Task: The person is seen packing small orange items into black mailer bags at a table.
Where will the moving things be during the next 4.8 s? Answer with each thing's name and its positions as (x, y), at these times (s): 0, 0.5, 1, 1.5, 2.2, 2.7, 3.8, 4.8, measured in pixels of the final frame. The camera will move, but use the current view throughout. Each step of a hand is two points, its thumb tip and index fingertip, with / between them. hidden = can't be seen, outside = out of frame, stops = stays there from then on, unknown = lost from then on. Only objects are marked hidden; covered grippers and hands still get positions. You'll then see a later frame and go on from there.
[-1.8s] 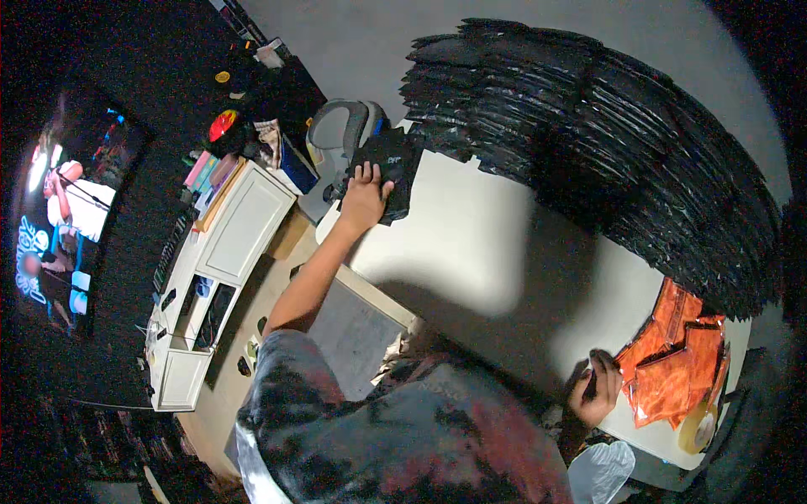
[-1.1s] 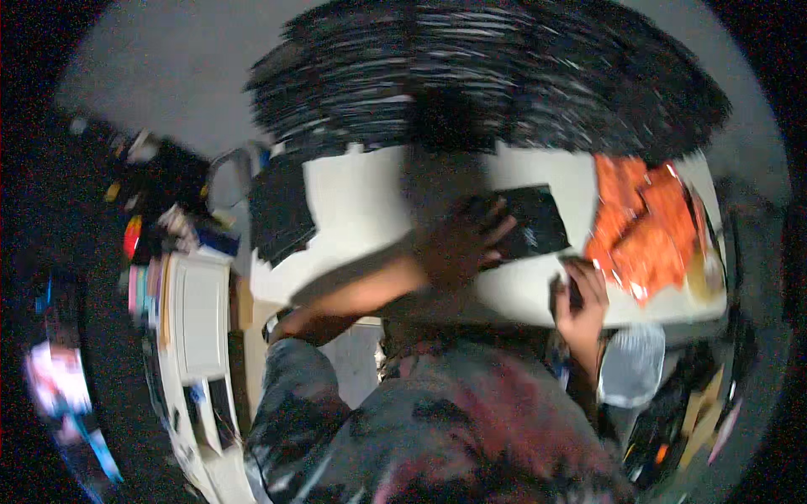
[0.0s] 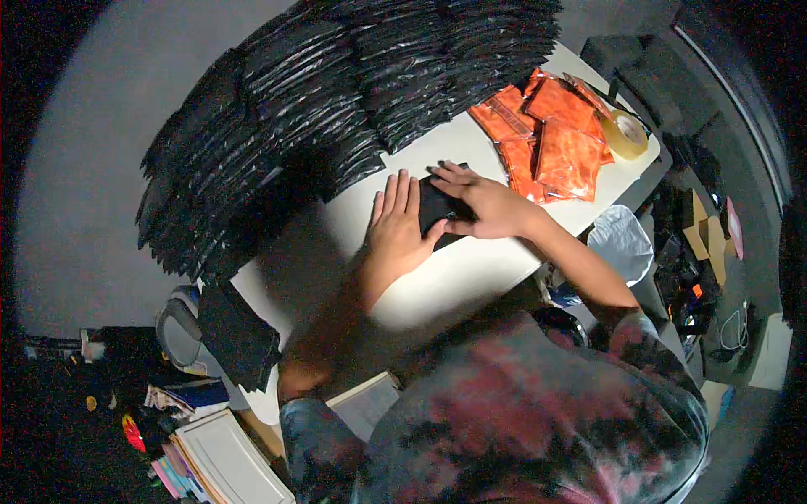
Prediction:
black mailer bag: (429, 212) (385, 223) (380, 230) (372, 234) (372, 234) (372, 234) (372, 234) (389, 235)
orange item in clear wrapper: (569, 160) (566, 166) (488, 213) (488, 215) (479, 217) (484, 225) (507, 260) (507, 220)
left hand: (436, 219)/(412, 178) (410, 227)/(399, 190) (410, 227)/(392, 191) (452, 220)/(459, 181) (458, 217)/(459, 173) (476, 288)/(476, 241) (485, 266)/(482, 231) (423, 224)/(420, 215)
right hand: (452, 220)/(439, 178) (576, 220)/(570, 189) (510, 165)/(509, 134) (495, 203)/(493, 163) (468, 228)/(467, 180) (506, 281)/(502, 234) (528, 279)/(528, 251) (528, 229)/(524, 216)

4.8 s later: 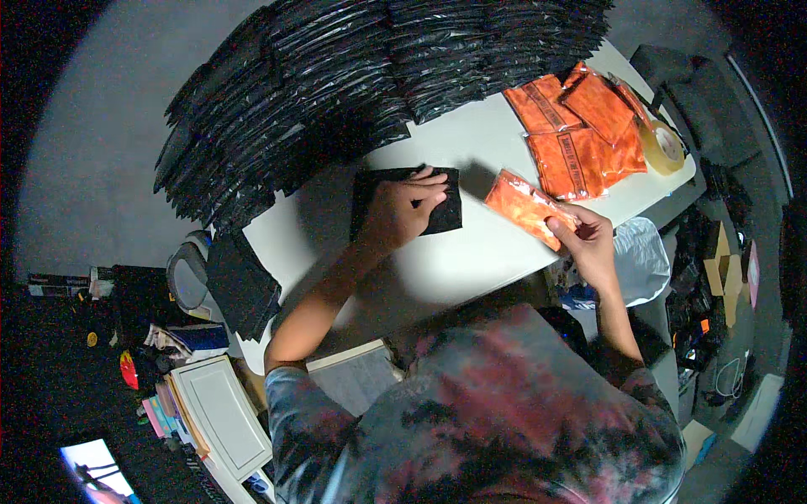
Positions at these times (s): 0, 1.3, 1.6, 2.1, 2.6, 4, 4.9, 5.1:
black mailer bag: (407, 203) (476, 196) (470, 200) (492, 168) (471, 141) (491, 178) (475, 170) (471, 182)
orange item in clear wrapper: (530, 209) hidden hidden hidden hidden (484, 142) hidden hidden
left hand: (444, 198)/(443, 188) (510, 206)/(516, 189) (496, 178)/(503, 148) (504, 169)/(492, 120) (475, 131)/(463, 115) (480, 152)/(476, 130) (460, 135)/(461, 128) (429, 141)/(441, 133)
right hand: (548, 223)/(547, 208) (515, 224)/(519, 180) (516, 211)/(510, 186) (511, 176)/(521, 140) (488, 153)/(490, 146) (506, 194)/(514, 161) (484, 147)/(486, 138) (480, 155)/(498, 156)

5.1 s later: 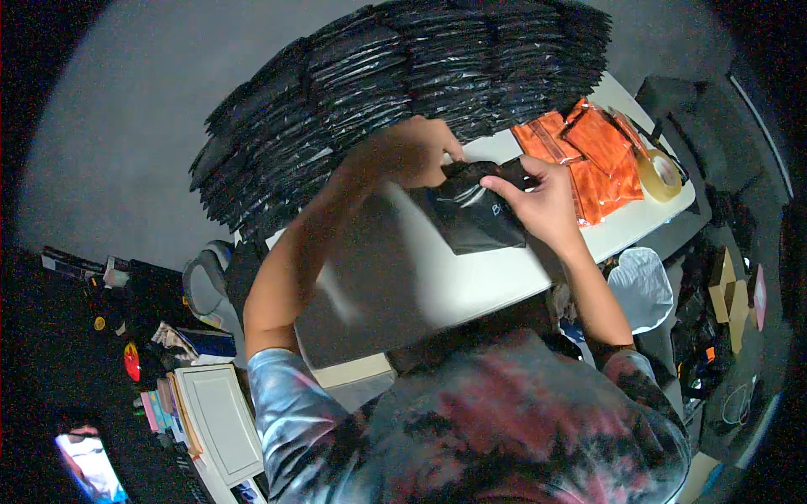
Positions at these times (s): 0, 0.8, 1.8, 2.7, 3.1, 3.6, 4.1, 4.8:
black mailer bag: (477, 207) (465, 189) (467, 209) (467, 210) (467, 209) (472, 210) (468, 191) (460, 208)
left hand: (442, 170)/(453, 163) (456, 145)/(441, 162) (463, 222)/(457, 189) (491, 211)/(464, 175) (490, 219)/(466, 175) (449, 195)/(432, 168) (445, 170)/(432, 180) (418, 157)/(407, 157)
right hand: (486, 184)/(503, 185) (491, 154)/(490, 148) unknown

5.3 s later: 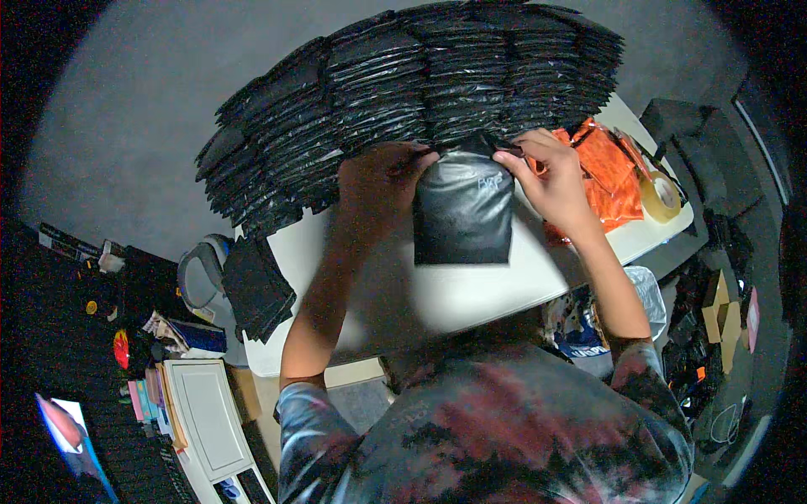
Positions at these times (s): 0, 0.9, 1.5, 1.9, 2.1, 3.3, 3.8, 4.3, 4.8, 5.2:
black mailer bag: (464, 204) (472, 205) (474, 206) (475, 217) (477, 169) (467, 217) stops
left hand: (434, 160)/(418, 154) (457, 185)/(449, 178) (437, 190)/(418, 183) (436, 190)/(412, 186) (435, 182)/(421, 172) (456, 254)/(462, 211) (460, 248)/(458, 206) (460, 242)/(453, 203) (457, 238)/(452, 200) (453, 231)/(452, 200)
right hand: (499, 155)/(513, 158) (497, 185)/(500, 184) (515, 183)/(507, 169) (522, 196)/(510, 181) (523, 175)/(510, 161) (507, 251)/(505, 239) (501, 227)/(505, 195) (456, 235)/(457, 194) (463, 225)/(461, 188) (474, 225)/(464, 191)

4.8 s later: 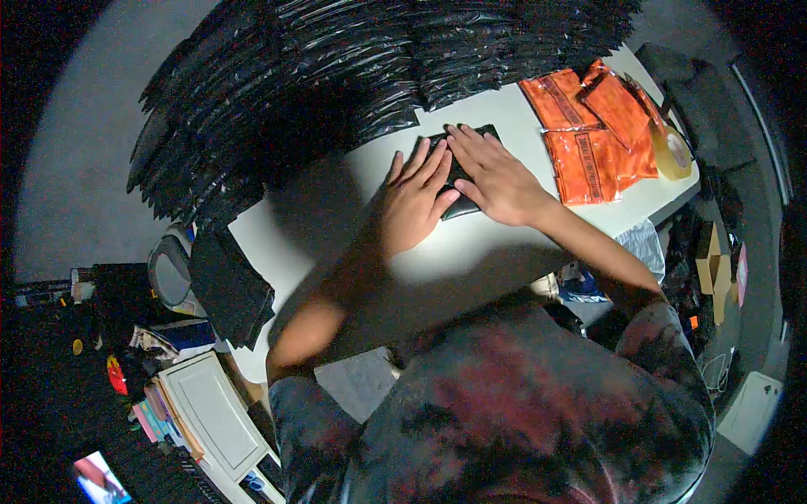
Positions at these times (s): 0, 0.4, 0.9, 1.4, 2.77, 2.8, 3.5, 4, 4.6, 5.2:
black mailer bag: (462, 173) (466, 174) (429, 188) (425, 190) (495, 190) stops
strip of clear tape: hidden hidden hidden hidden (482, 232) (494, 224) (515, 203) (497, 200) (491, 192) (497, 195)
left hand: (453, 197)/(444, 152) (447, 189)/(444, 151) (406, 204)/(405, 168) (391, 358)/(407, 354) (494, 249)/(486, 231) (507, 239)/(501, 221) (500, 208)/(500, 203) (483, 202)/(487, 167) (470, 210)/(479, 172) (472, 211)/(489, 209)
right hand: (459, 181)/(454, 137) (473, 182)/(458, 140) (455, 186)/(439, 172) (449, 176)/(424, 172) (507, 206)/(490, 190) (509, 207)/(490, 191) (534, 191)/(531, 189) (509, 193)/(508, 195) (506, 184)/(508, 190) (505, 190)/(513, 185)

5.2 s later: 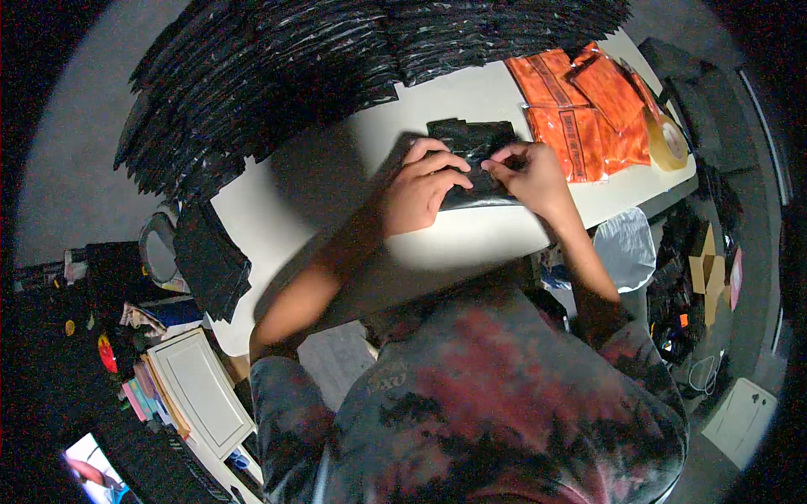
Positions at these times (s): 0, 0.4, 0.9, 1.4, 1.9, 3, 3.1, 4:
black mailer bag: (474, 164) (473, 167) (474, 165) (473, 155) (469, 153) (450, 234) (435, 253) (142, 102)
left hand: (449, 188)/(466, 186) (448, 186)/(458, 143) (444, 178)/(454, 130) (405, 114)/(418, 84) (488, 143)/(476, 101) (456, 287)/(465, 253) (432, 299)/(441, 266) (147, 89)/(143, 97)
right hand: (486, 168)/(495, 163) (467, 207)/(473, 152) (498, 220)/(491, 193) (514, 130)/(484, 87) (457, 179)/(447, 127) (549, 193)/(545, 172) stops

